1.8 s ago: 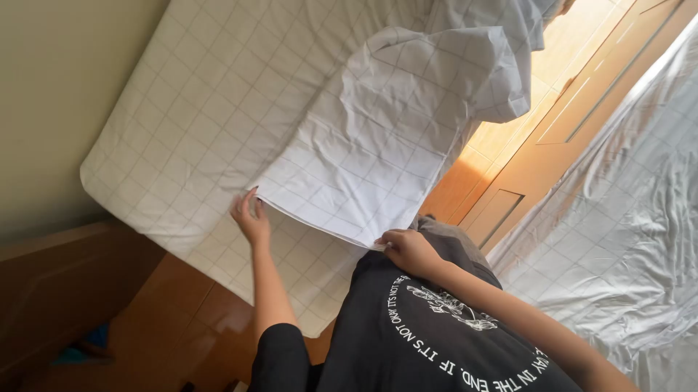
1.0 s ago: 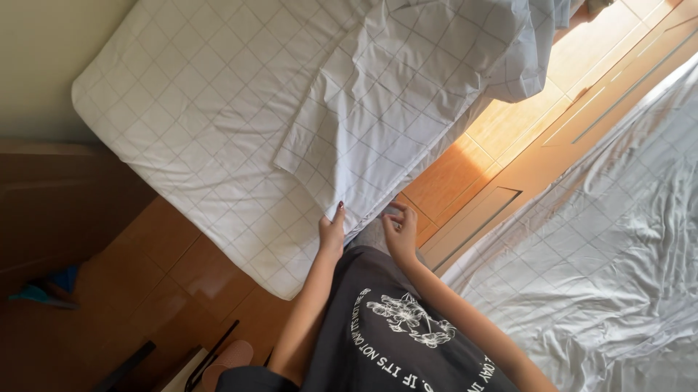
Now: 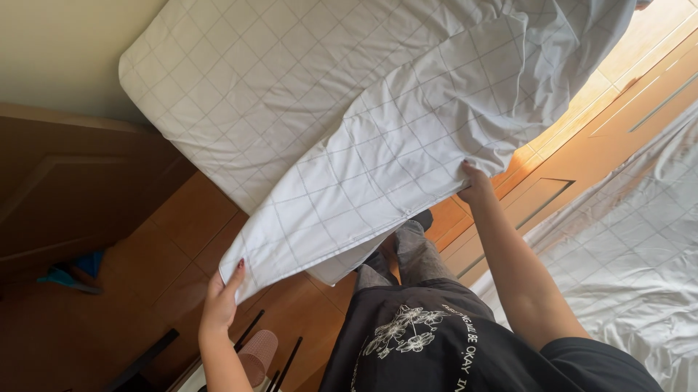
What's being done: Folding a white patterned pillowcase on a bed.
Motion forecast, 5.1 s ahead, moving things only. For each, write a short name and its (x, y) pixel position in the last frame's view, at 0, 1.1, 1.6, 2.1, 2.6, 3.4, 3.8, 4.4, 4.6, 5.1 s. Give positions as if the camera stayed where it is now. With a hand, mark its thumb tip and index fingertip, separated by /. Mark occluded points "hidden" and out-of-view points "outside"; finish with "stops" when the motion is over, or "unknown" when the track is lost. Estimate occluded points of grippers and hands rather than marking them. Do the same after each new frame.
white grid-patterned pillowcase: (420, 142) (405, 140) (407, 132) (414, 125) (424, 140) (438, 135) (448, 138) (432, 143) stops
left hand: (239, 265)/(244, 253) (261, 273)/(265, 266) (356, 273)/(355, 262) (364, 271)/(349, 244) (297, 221)/(322, 216) (310, 152)/(314, 148) (338, 126)/(349, 113) (357, 105)/(349, 104) (358, 100)/(347, 100) (362, 98)/(348, 78)
right hand: (464, 162)/(461, 157) (443, 193)/(460, 194) (314, 260)/(313, 217) (365, 227)/(357, 206) (337, 263)/(329, 243) (403, 227)/(407, 227) (431, 214)/(432, 219) (434, 215)/(430, 216) (434, 216)/(431, 217) (428, 225)/(434, 220)

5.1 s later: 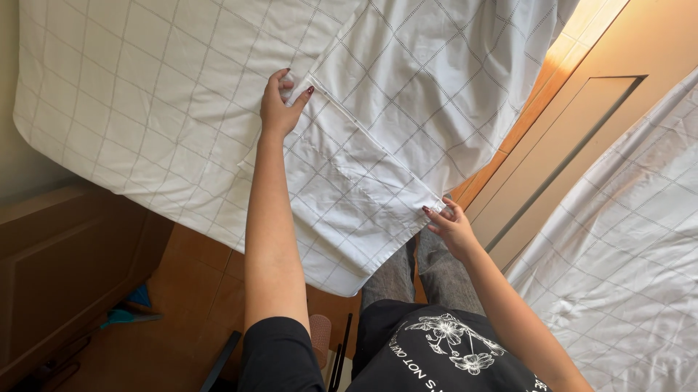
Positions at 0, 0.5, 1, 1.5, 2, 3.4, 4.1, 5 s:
white grid-patterned pillowcase: (409, 114) (404, 115) (402, 109) (419, 79) (333, 151) (324, 212) (354, 161) (382, 110)
left hand: (310, 92)/(286, 71) (303, 88)/(301, 88) (304, 87)/(306, 88) (259, 89)/(259, 86) (106, 203)/(95, 203) (114, 249)/(112, 246) (171, 207)/(170, 205) (245, 48)/(241, 48)
right hand: (433, 211)/(441, 199) (430, 215)/(428, 209) (437, 212)/(433, 208) (481, 235)/(486, 222) (519, 333)/(530, 318) (356, 389)/(362, 382) (357, 322)/(361, 315) (446, 194)/(446, 189)

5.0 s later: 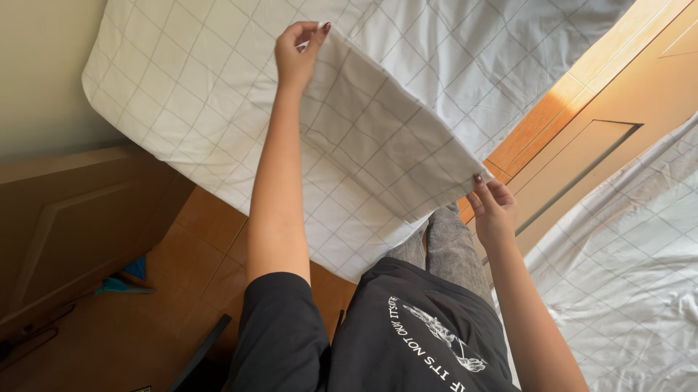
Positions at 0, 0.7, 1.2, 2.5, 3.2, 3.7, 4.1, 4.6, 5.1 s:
white grid-patterned pillowcase: (436, 98) (424, 103) (423, 102) (423, 110) (425, 99) (446, 104) (448, 102) (403, 128) (400, 131)
left hand: (325, 28)/(320, 29) (307, 99)/(292, 88) (297, 87)/(295, 89) (309, 118)/(301, 118) (373, 122)/(367, 94) (380, 98)/(376, 103) (330, 86)/(335, 93) (241, 180)/(243, 171) (242, 194)/(248, 187)
right hand: (482, 184)/(482, 180) (425, 206)/(431, 200) (423, 203)/(426, 205) (426, 208)/(453, 206) (445, 138)/(463, 128) (414, 183)/(422, 182) (423, 193)/(432, 177) (392, 269)/(390, 259) (379, 246)/(375, 235)

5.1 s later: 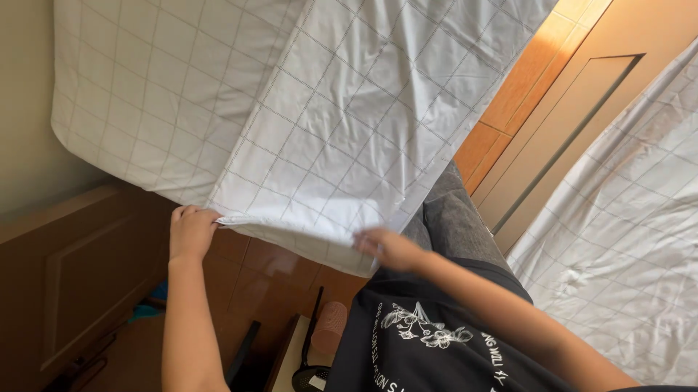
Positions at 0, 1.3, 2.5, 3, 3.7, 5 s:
white grid-patterned pillowcase: (360, 120) (342, 126) (336, 133) (355, 140) (372, 107) (348, 91)
left hand: (214, 224)/(219, 215) (205, 219)/(212, 216) (201, 222)/(202, 220) (219, 193)/(209, 189) (268, 63)/(251, 41) (261, 22)/(249, 33)
right hand: (362, 248)/(357, 237) (377, 248)/(365, 223) (355, 249)/(364, 241) (376, 272)/(372, 262) (419, 203)/(420, 199) (415, 148)/(420, 136)

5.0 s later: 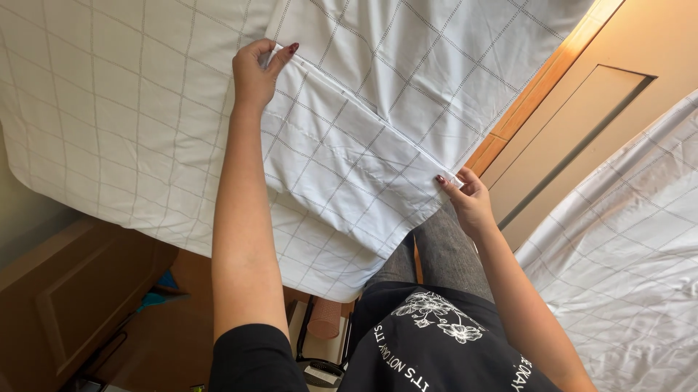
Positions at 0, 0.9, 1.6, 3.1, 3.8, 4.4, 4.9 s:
white grid-patterned pillowcase: (382, 120) (384, 114) (378, 114) (379, 120) (364, 118) (355, 123) (362, 131)
left hand: (293, 43)/(279, 52) (288, 40)/(277, 57) (278, 34)/(275, 57) (259, 143)/(254, 147) (333, 165)/(332, 165) (314, 183)/(323, 184) (356, 128)/(378, 103)
right hand: (446, 181)/(452, 167) (454, 182)/(453, 174) (462, 157)/(456, 163) (399, 224)/(414, 219) (425, 140)/(452, 114) (413, 154)/(429, 131) (388, 198)/(391, 187)

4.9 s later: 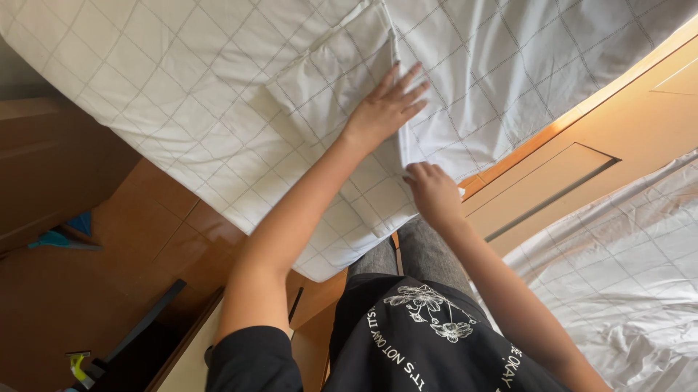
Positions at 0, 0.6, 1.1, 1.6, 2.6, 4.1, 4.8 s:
white grid-patterned pillowcase: (404, 109) (436, 113) (382, 135) (365, 136) (372, 132) (354, 134) (350, 129)
left hand: (398, 105)/(430, 86) (364, 86)/(363, 90) (246, 136)/(256, 146) (224, 128)/(237, 132) (326, 45)/(319, 38) (307, 152)/(316, 148) (291, 146)/(301, 136)
right hand: (404, 180)/(410, 171) (415, 200)/(417, 187) (367, 268)/(360, 252) (358, 253)/(351, 242) (422, 184)/(422, 181) (449, 163)/(450, 163) (431, 157)/(437, 154)

